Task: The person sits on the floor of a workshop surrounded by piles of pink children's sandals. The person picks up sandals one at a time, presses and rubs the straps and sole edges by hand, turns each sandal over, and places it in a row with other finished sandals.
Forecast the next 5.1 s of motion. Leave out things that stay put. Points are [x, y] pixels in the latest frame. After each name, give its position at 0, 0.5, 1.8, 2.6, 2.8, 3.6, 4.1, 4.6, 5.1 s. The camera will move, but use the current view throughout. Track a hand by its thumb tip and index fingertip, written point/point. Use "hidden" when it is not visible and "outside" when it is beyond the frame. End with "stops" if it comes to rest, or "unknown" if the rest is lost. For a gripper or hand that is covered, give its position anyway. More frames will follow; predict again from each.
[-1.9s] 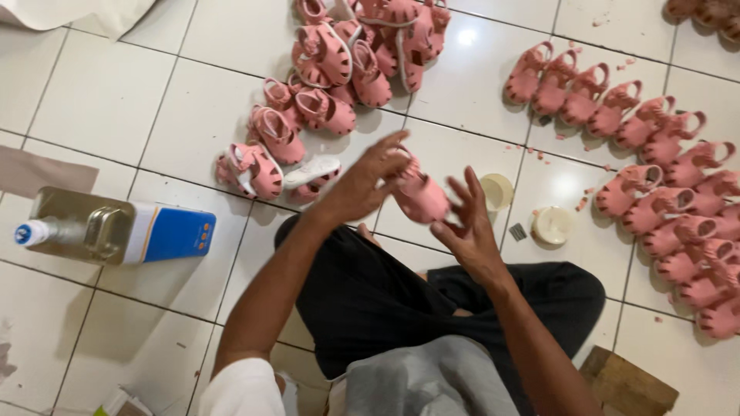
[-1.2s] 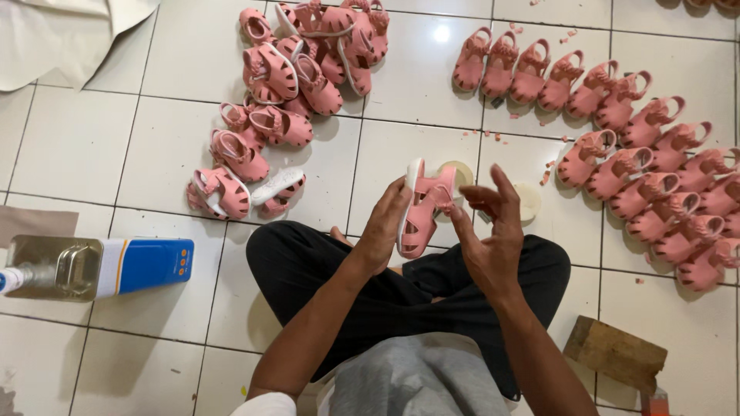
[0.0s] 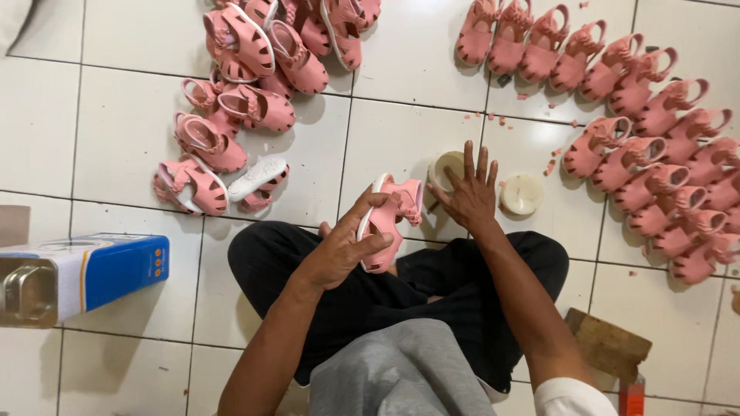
pink sandal with white sole: [387, 222] [404, 224] [426, 246] [421, 242] [422, 243] [402, 189] [369, 163] [375, 163] [380, 179]
left hand: [387, 241]/[387, 200] [410, 245]/[416, 199] [426, 272]/[424, 196] [420, 239]/[415, 194] [415, 236]/[416, 194] [391, 203]/[388, 159] [359, 160]/[359, 148] [365, 157]/[358, 150] [374, 181]/[362, 165]
right hand: [422, 185]/[440, 162] [465, 235]/[464, 207] [455, 245]/[487, 206] [440, 243]/[470, 213] [469, 218]/[495, 188] [444, 197]/[458, 172] [434, 186]/[448, 175] [425, 239]/[419, 217] [416, 234]/[403, 207]

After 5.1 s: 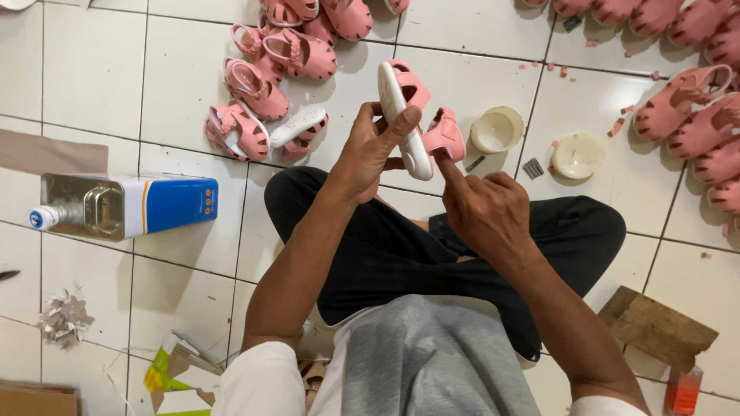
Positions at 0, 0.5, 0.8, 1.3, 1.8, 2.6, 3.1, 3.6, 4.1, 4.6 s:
pink sandal with white sole: [416, 119] [418, 128] [398, 124] [402, 129] [411, 139] [400, 140] [422, 207] [494, 195] [659, 80] [658, 75]
left hand: [408, 115]/[400, 108] [409, 121]/[401, 115] [388, 114]/[387, 112] [389, 120]/[386, 115] [404, 129]/[397, 125] [394, 137]/[389, 125] [386, 170]/[418, 159] [456, 174]/[448, 147] [425, 172]/[428, 172] [390, 281]/[413, 270]
right hand: [451, 180]/[439, 148] [442, 182]/[437, 156] [470, 194]/[470, 170] [481, 148]/[491, 144] [446, 212]/[439, 175] [464, 210]/[470, 180] [443, 200]/[458, 144] [499, 189]/[515, 142] [657, 67]/[713, 15] [610, 98]/[650, 53]

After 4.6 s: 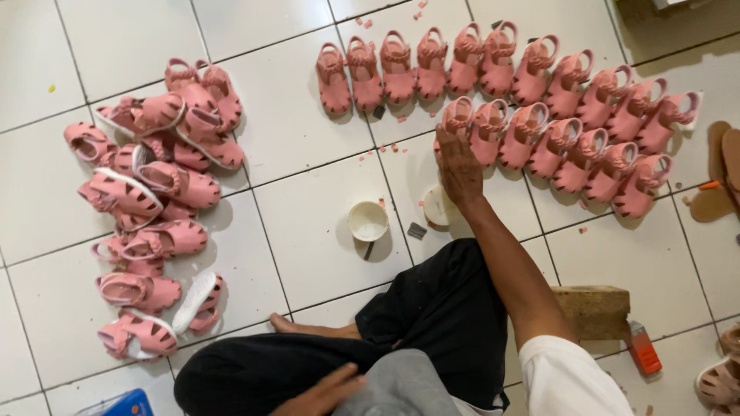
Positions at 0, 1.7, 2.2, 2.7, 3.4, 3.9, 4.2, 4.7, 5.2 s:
pink sandal with white sole: [199, 303] [199, 303] [199, 303] [202, 294] [209, 286] [248, 277] [286, 308] [309, 275] [316, 307]
left hand: [338, 409]/[356, 382] outside outside [214, 299]/[196, 285] [207, 277]/[180, 255] [222, 319]/[203, 270] [198, 339]/[248, 292] [317, 339]/[280, 285] [335, 354]/[291, 296]
right hand: [435, 153]/[436, 118] [455, 192]/[474, 160] [459, 193]/[471, 158] outside/[260, 402] [422, 325]/[401, 287] [275, 335]/[285, 250] [310, 333]/[311, 244] [352, 287]/[363, 244] [318, 314]/[285, 315]

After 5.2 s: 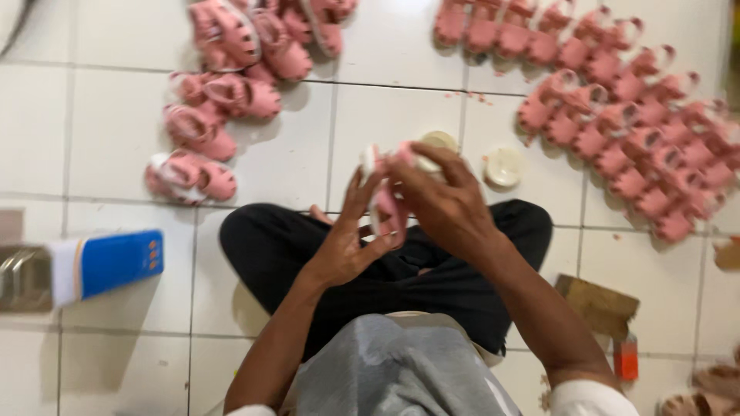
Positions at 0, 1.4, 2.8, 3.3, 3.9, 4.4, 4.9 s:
pink sandal with white sole: [387, 194] [378, 191] [413, 244] [404, 251] [385, 183] [339, 159] [349, 135]
left hand: [393, 240]/[375, 171] [380, 213]/[375, 178] [408, 267]/[400, 192] [382, 232]/[393, 192] [380, 202]/[364, 159] [312, 151]/[328, 143] [331, 130]/[338, 138]
right hand: [399, 193]/[387, 170] [431, 181]/[435, 172] [431, 249]/[465, 204] [463, 207]/[484, 164] [430, 188]/[444, 152] [415, 174]/[429, 156] [429, 209]/[423, 188]

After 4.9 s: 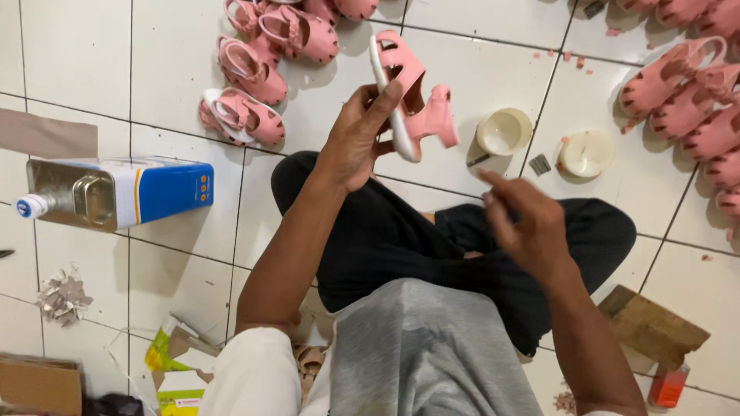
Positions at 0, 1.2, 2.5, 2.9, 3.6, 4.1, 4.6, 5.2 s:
pink sandal with white sole: [410, 96] [423, 119] [423, 131] [420, 137] [455, 193] [603, 70] [616, 57] [618, 52]
left hand: [390, 88]/[397, 95] [413, 119]/[404, 107] [415, 128]/[408, 118] [419, 152]/[402, 114] [452, 170]/[455, 153] [434, 152]/[429, 135] [425, 145]/[430, 143] [421, 133]/[432, 133]
right hand: [487, 193]/[485, 168] [454, 191]/[442, 157] [458, 194]/[449, 160] [482, 181]/[503, 152] [473, 198]/[486, 152] [619, 62]/[648, 13] [601, 81]/[633, 32] [615, 154]/[673, 131]

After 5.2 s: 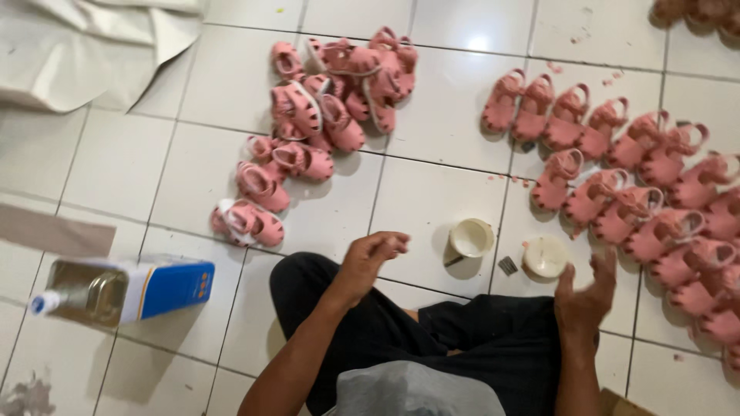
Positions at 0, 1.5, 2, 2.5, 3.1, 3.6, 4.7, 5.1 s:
pink sandal with white sole: [252, 223] [252, 223] [252, 223] [252, 223] [252, 223] [255, 223] [424, 272] [409, 272]
right hand: [566, 263]/[605, 246] [556, 283]/[597, 267] [556, 276]/[598, 260] [565, 287]/[602, 266] [562, 287]/[598, 261] [563, 276]/[602, 258] [453, 253]/[477, 220] [452, 248]/[468, 227]

